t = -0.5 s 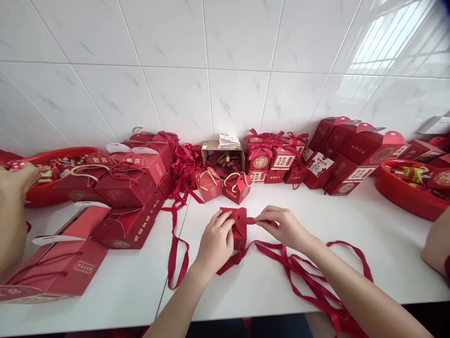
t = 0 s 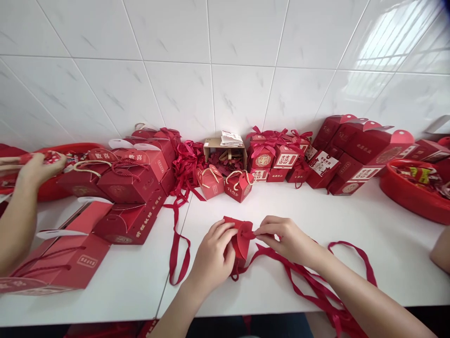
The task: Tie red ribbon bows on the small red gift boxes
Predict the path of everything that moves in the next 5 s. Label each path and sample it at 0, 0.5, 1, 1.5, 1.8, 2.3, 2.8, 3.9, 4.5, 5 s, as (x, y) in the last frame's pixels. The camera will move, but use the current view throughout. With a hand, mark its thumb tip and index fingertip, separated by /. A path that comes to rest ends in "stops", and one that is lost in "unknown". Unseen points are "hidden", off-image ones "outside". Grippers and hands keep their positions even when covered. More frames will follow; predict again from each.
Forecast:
red satin ribbon: (256, 235) (251, 232) (252, 225) (242, 272) (240, 272) (247, 274) (223, 235) (238, 236) (246, 233) (248, 232)
left hand: (229, 242)/(242, 231) (232, 232)/(239, 230) (228, 236)/(228, 223) (216, 237)/(212, 229) (217, 239)/(213, 230) (221, 228)/(220, 240) (193, 230)/(192, 230) (225, 233)/(215, 245) (220, 260)/(225, 267) (221, 255)/(222, 248)
right hand: (259, 235)/(250, 238) (254, 233)/(247, 232) (255, 213)/(252, 215) (228, 230)/(234, 241) (227, 233)/(228, 242) (225, 231)/(225, 237) (256, 237)/(255, 230) (256, 232)/(266, 241) (259, 247)/(267, 269) (259, 244)/(253, 237)

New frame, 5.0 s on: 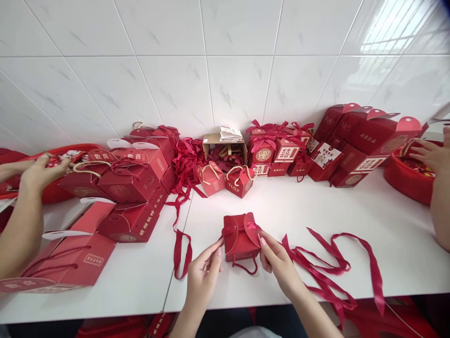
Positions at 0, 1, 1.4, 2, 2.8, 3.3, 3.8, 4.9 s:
small red gift box with red cord handle: (240, 237) (242, 227) (243, 231) (247, 245) stops
red satin ribbon: (248, 227) (250, 225) (250, 225) (250, 225) (248, 234) (251, 251) (253, 263) (259, 207)
left hand: (223, 250)/(224, 243) (228, 256)/(235, 258) (219, 240)/(226, 240) (217, 243)/(220, 233) (185, 223)/(183, 226) (210, 186)/(210, 189) (223, 181)/(222, 184) (262, 196)/(254, 193)
right hand: (261, 238)/(254, 231) (280, 231)/(270, 228) (274, 229)/(262, 224) (280, 230)/(270, 228) (301, 220)/(304, 219) (298, 190)/(298, 186) (284, 185)/(282, 185) (266, 195)/(254, 192)

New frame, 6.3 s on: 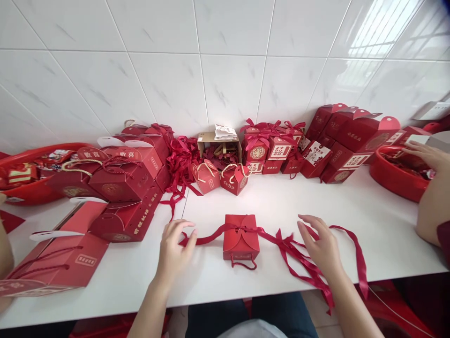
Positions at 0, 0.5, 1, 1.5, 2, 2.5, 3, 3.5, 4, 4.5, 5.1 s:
red satin ribbon: (240, 228) (242, 229) (241, 231) (251, 225) (242, 224) (243, 223) (252, 221) (245, 220) (244, 222) (244, 224) (249, 227)
left hand: (189, 232)/(190, 229) (232, 226)/(226, 227) (228, 231)/(217, 235) (241, 223)/(248, 216) (231, 228)/(234, 216) (230, 226)/(216, 242) (265, 205)/(265, 210) (240, 223)/(238, 224) (237, 226)/(237, 226) (238, 223)/(233, 214) (239, 226)/(241, 229)
right hand: (301, 227)/(299, 222) (253, 228)/(260, 235) (264, 226)/(271, 242) (271, 231)/(269, 245) (250, 223)/(246, 229) (249, 223)/(247, 230) (244, 229)/(245, 237) (249, 222)/(251, 229) (248, 226)/(243, 224) (245, 227)/(241, 236) (257, 228)/(246, 231)

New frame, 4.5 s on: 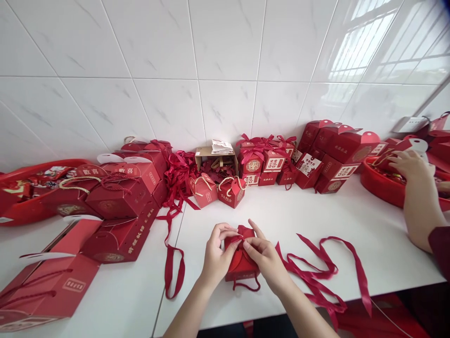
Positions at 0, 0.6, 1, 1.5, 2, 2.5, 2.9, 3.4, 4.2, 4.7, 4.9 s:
red satin ribbon: (242, 238) (248, 241) (246, 244) (246, 243) (250, 254) (247, 250) (244, 251) (245, 251) (246, 253) (244, 247) (247, 243)
left hand: (237, 237)/(231, 228) (237, 241)/(240, 244) (238, 245)/(242, 245) (237, 245)/(240, 248) (236, 248)/(240, 251) (238, 246)/(247, 243) (230, 238)/(236, 233) (236, 257)/(234, 250) (243, 243)/(227, 250) (241, 236)/(229, 245) (245, 237)/(240, 241)
right hand: (244, 241)/(240, 250) (256, 242)/(244, 245) (251, 249)/(250, 247) (253, 243)/(249, 229) (255, 270)/(256, 251) (255, 244)/(248, 247) (259, 253)/(238, 260) (261, 254)/(239, 264) (259, 252)/(240, 259) (256, 240)/(258, 239) (255, 236)/(258, 233)

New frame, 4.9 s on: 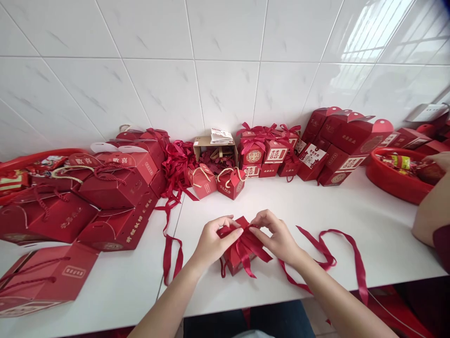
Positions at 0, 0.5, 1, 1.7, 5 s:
red satin ribbon: (244, 236) (245, 237) (247, 238) (247, 239) (296, 136)
left hand: (242, 230)/(237, 234) (243, 238)/(241, 238) (243, 236)/(242, 238) (243, 241)/(242, 241) unknown
right hand: (252, 229)/(255, 226) (255, 224)/(263, 225) (258, 229)/(265, 228) (259, 226)/(274, 231) (292, 168)/(297, 164)

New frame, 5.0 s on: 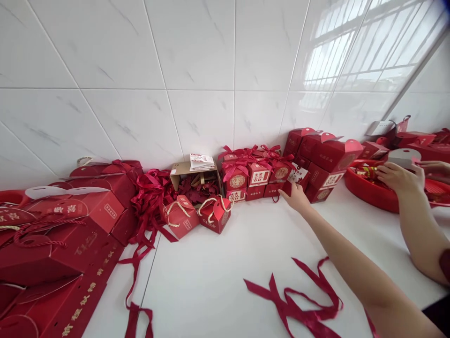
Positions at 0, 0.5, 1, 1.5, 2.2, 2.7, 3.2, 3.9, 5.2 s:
red satin ribbon: (322, 272) (322, 272) (306, 230) (208, 278) (218, 264) hidden hidden outside outside
red satin ribbon: (292, 310) (292, 310) (274, 246) (186, 329) (150, 326) (122, 333) stops
red satin ribbon: (137, 317) (137, 317) (137, 317) outside outside outside stops
small red gift box with gold cord handle: (214, 214) (214, 214) (214, 214) (214, 214) (214, 214) (214, 214) (222, 219) (240, 310) (242, 320)
right hand: (280, 192)/(284, 186) (336, 322)/(360, 298) (273, 243)/(285, 228) (217, 272)/(215, 253) (248, 241)/(248, 240) unknown

